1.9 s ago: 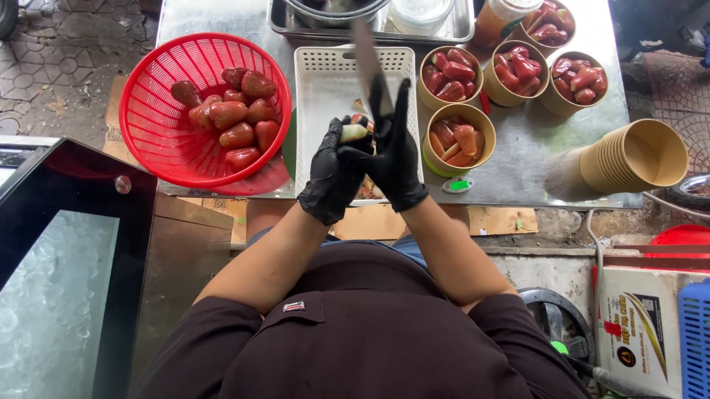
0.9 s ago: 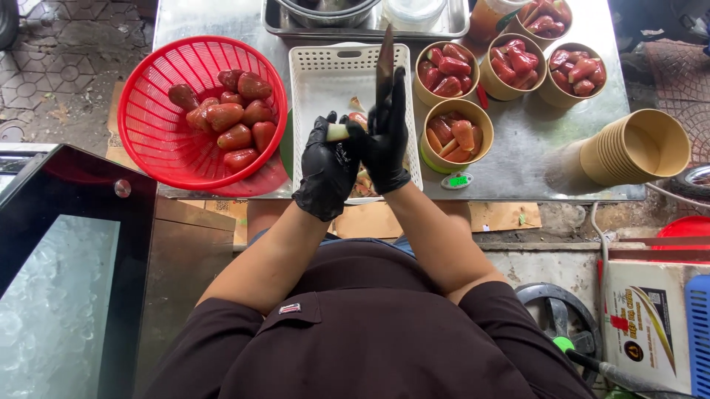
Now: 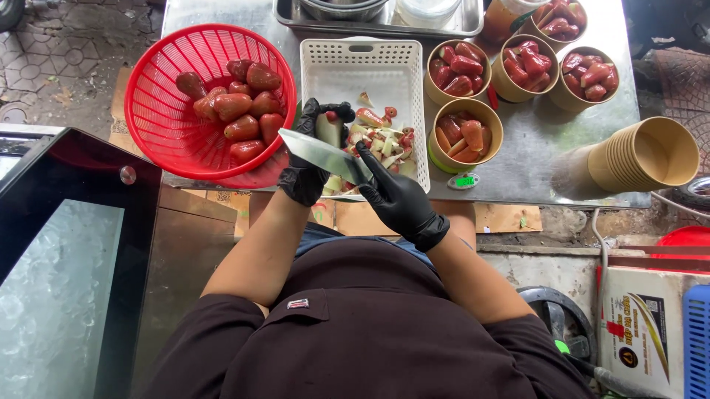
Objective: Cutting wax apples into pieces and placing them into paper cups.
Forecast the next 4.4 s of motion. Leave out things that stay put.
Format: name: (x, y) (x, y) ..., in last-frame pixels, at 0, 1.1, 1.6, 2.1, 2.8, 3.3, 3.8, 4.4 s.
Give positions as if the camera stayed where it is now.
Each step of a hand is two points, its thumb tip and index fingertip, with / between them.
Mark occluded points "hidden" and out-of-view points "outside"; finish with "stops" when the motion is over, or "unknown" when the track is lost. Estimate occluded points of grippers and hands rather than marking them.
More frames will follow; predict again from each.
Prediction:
kitchen knife with black handle: (342, 165) (389, 135) (385, 188) (391, 180) (393, 158) (391, 150) (361, 144) (350, 149)
wax apple wedge: (328, 129) (343, 126) (473, 122) (458, 117) stops
wax apple wedge: (371, 117) (371, 117) hidden hidden (356, 125) (346, 72) (337, 102) (349, 119)
left hand: (313, 104)/(336, 108) (339, 114)/(358, 103) (471, 126)/(483, 119) (477, 103)/(483, 88) (348, 129)/(359, 117) (331, 57)/(343, 61) (283, 55)/(346, 85) (342, 93)/(363, 110)
right hand: (361, 188)/(362, 147) (402, 136)/(388, 163) (389, 158)/(384, 186) (391, 164)/(384, 150) (406, 158)/(385, 183) (406, 156)/(383, 182) (377, 174)/(380, 139) (365, 180)/(373, 141)

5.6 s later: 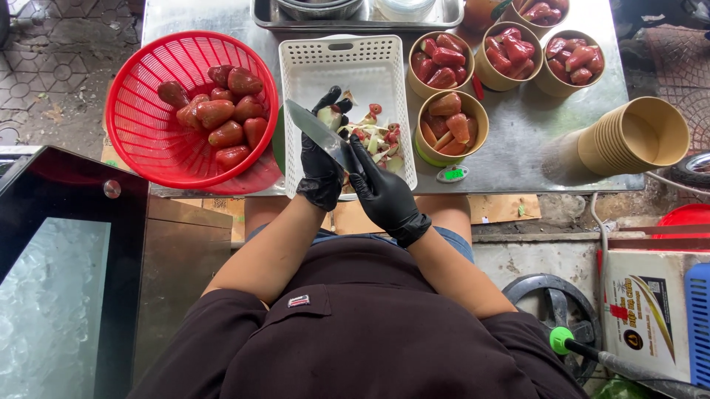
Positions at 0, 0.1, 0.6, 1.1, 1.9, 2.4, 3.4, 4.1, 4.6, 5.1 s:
kitchen knife with black handle: (335, 146) (334, 143) (348, 122) (369, 167) (382, 180) (374, 163) (405, 110) (313, 140) (346, 130) (320, 127)
wax apple wedge: (328, 119) (330, 121) (333, 135) (404, 91) (463, 111) (434, 108) stops
red wax apple: (215, 112) (215, 112) (215, 112) (215, 112) (215, 112) (215, 112) (177, 76) (303, 152) (297, 148) (307, 126)
left hand: (336, 116)/(335, 93) (336, 119)/(336, 96) (317, 126)/(335, 112) (409, 100)/(421, 78) (477, 114)/(473, 95) (454, 84)/(449, 68) (200, 95)/(182, 73) (318, 173)/(313, 130) (286, 133)/(297, 110) (290, 111)/(312, 119)
right hand: (352, 177)/(356, 139) (349, 173)/(353, 136) (355, 145)/(356, 114) (372, 147)/(360, 161) (379, 160)/(367, 177) (382, 161)/(368, 180) (424, 124)/(397, 142) (330, 174)/(333, 131) (361, 146)/(352, 140) (344, 169)/(336, 140)

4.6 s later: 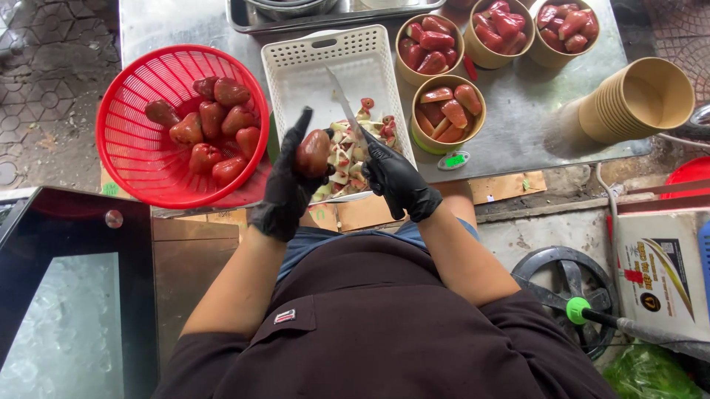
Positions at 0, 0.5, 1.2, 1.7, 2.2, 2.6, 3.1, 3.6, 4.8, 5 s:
kitchen knife with black handle: (355, 127) (331, 128) (319, 134) (342, 130) (356, 121) (342, 133) (328, 141) (368, 121) (341, 135) (334, 131)
red wax apple: (314, 153) (322, 129) (320, 134) (316, 151) (332, 136) (309, 121) (311, 124) (312, 107) (337, 129) (336, 126)
left hand: (300, 139)/(306, 114) (300, 116)/(323, 121) (296, 124)/(327, 127) (293, 141)/(318, 138) (306, 111)/(339, 109) (280, 108)/(310, 90) (293, 112)/(308, 97) (327, 112)/(315, 96) (303, 113)/(342, 104) (305, 117)/(339, 111)
right hand: (373, 142)/(361, 137) (361, 167)/(348, 139) (343, 160)/(339, 126) (363, 138)/(352, 153) (380, 126)/(380, 163) (366, 160)/(350, 139) (351, 175)/(340, 141) (377, 151)/(376, 120) (348, 155)/(352, 112) (345, 148)/(346, 115)

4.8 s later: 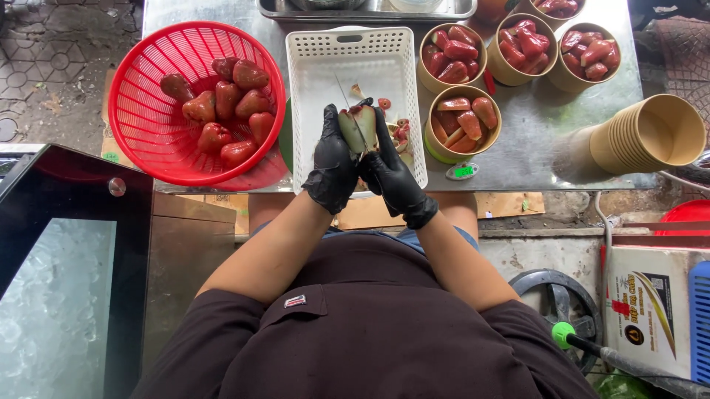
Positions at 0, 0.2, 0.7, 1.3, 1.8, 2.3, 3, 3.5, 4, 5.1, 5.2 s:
kitchen knife with black handle: (362, 135) (355, 130) (374, 123) (340, 148) (337, 127) (382, 128) (376, 150) (378, 154) (397, 164) (388, 110) (387, 119)
red wax apple: (357, 129) (357, 126) (351, 125) (334, 119) (342, 128) (331, 110) (437, 131) (458, 138) (459, 111) (345, 142) (333, 136)
left hand: (326, 108)/(365, 105) (328, 113)/(361, 111) (360, 125)/(369, 103) (314, 117)/(329, 111) (329, 128)/(340, 118) (338, 103)/(345, 88) (438, 121)/(434, 110) (457, 142)/(455, 137) (466, 104)/(483, 98) (341, 125)/(355, 115) (329, 119)/(342, 105)
right hand: (366, 156)/(375, 114) (364, 149)/(368, 116) (397, 141)/(374, 166) (360, 182)/(365, 139) (355, 156)/(357, 116) (395, 133)/(381, 135) (390, 150)/(378, 170) (388, 150)/(374, 167) (407, 144)/(393, 173) (395, 124)/(377, 122) (397, 128)/(381, 136)

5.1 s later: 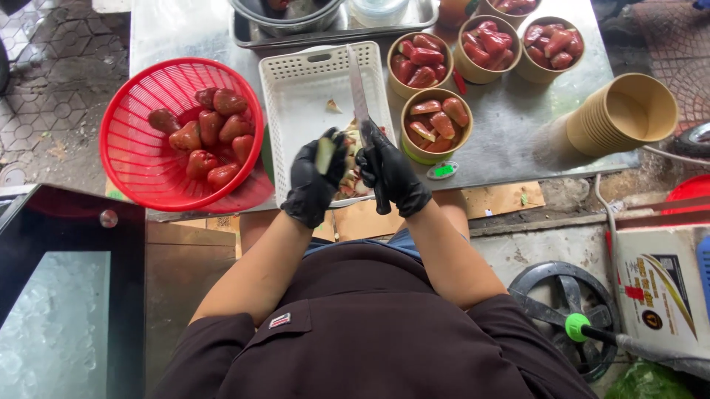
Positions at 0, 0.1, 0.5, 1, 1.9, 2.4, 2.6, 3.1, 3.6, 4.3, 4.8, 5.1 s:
kitchen knife with black handle: (363, 120) (363, 128) (371, 166) (373, 183) (374, 138) (345, 146) (330, 140) (326, 155) (331, 135) (360, 133) (332, 145) (313, 155)
red wax apple: (325, 154) (311, 151) (434, 119) (438, 126) (429, 123) stops
wax apple half: hidden hidden hidden hidden (321, 164) (301, 129) (301, 126) (317, 133) (331, 140) (330, 131) (294, 130) (310, 128)
left hand: (319, 138)/(333, 128) (307, 135)/(318, 120) (441, 119)/(440, 107) (432, 129)/(427, 113) (327, 183)/(313, 145) (252, 109)/(306, 109) (259, 101)/(309, 105) (289, 102)/(323, 112) (303, 120)/(339, 119) (340, 144)/(330, 115) (279, 125)/(291, 105) (298, 137)/(307, 120)
right hand: (370, 132)/(355, 132) (374, 136)/(360, 145) (373, 151)/(358, 171) (375, 155)/(364, 178) (399, 132)/(376, 157) (363, 165)/(344, 151) (357, 181)/(344, 151) (350, 187)/(342, 148) (346, 157)/(344, 127) (381, 143)/(369, 160) (355, 177)/(343, 152) (337, 186)/(337, 148)

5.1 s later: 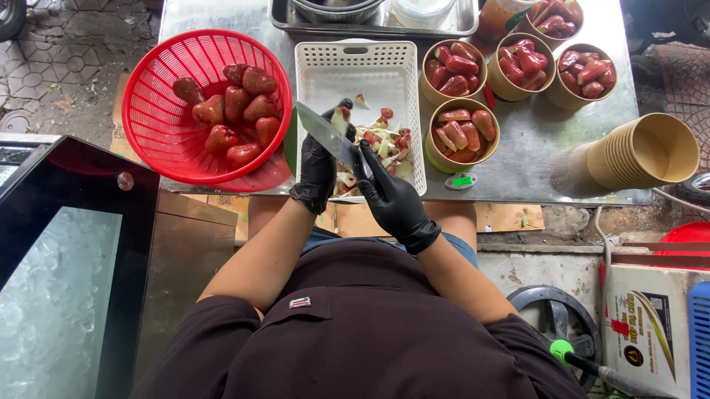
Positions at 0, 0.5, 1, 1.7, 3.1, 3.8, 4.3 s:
kitchen knife with black handle: (341, 149) (355, 124) (385, 164) (378, 156) (348, 121) (348, 136) (347, 130)
wax apple half: (339, 122) (357, 142) (407, 135) (464, 150) (350, 129) (330, 129) (333, 136)
left hand: (326, 129)/(337, 113) (343, 133)/(357, 130) (410, 124)/(420, 114) (464, 161)/(467, 146) (343, 122)/(358, 109) (323, 113)/(341, 99) (329, 120)/(348, 104)
right hand: (360, 184)/(366, 146) (369, 156)/(372, 123) (389, 152)/(381, 143) (393, 159)/(377, 172) (361, 153)/(364, 120) (363, 161)/(371, 126) (357, 161)/(367, 124)

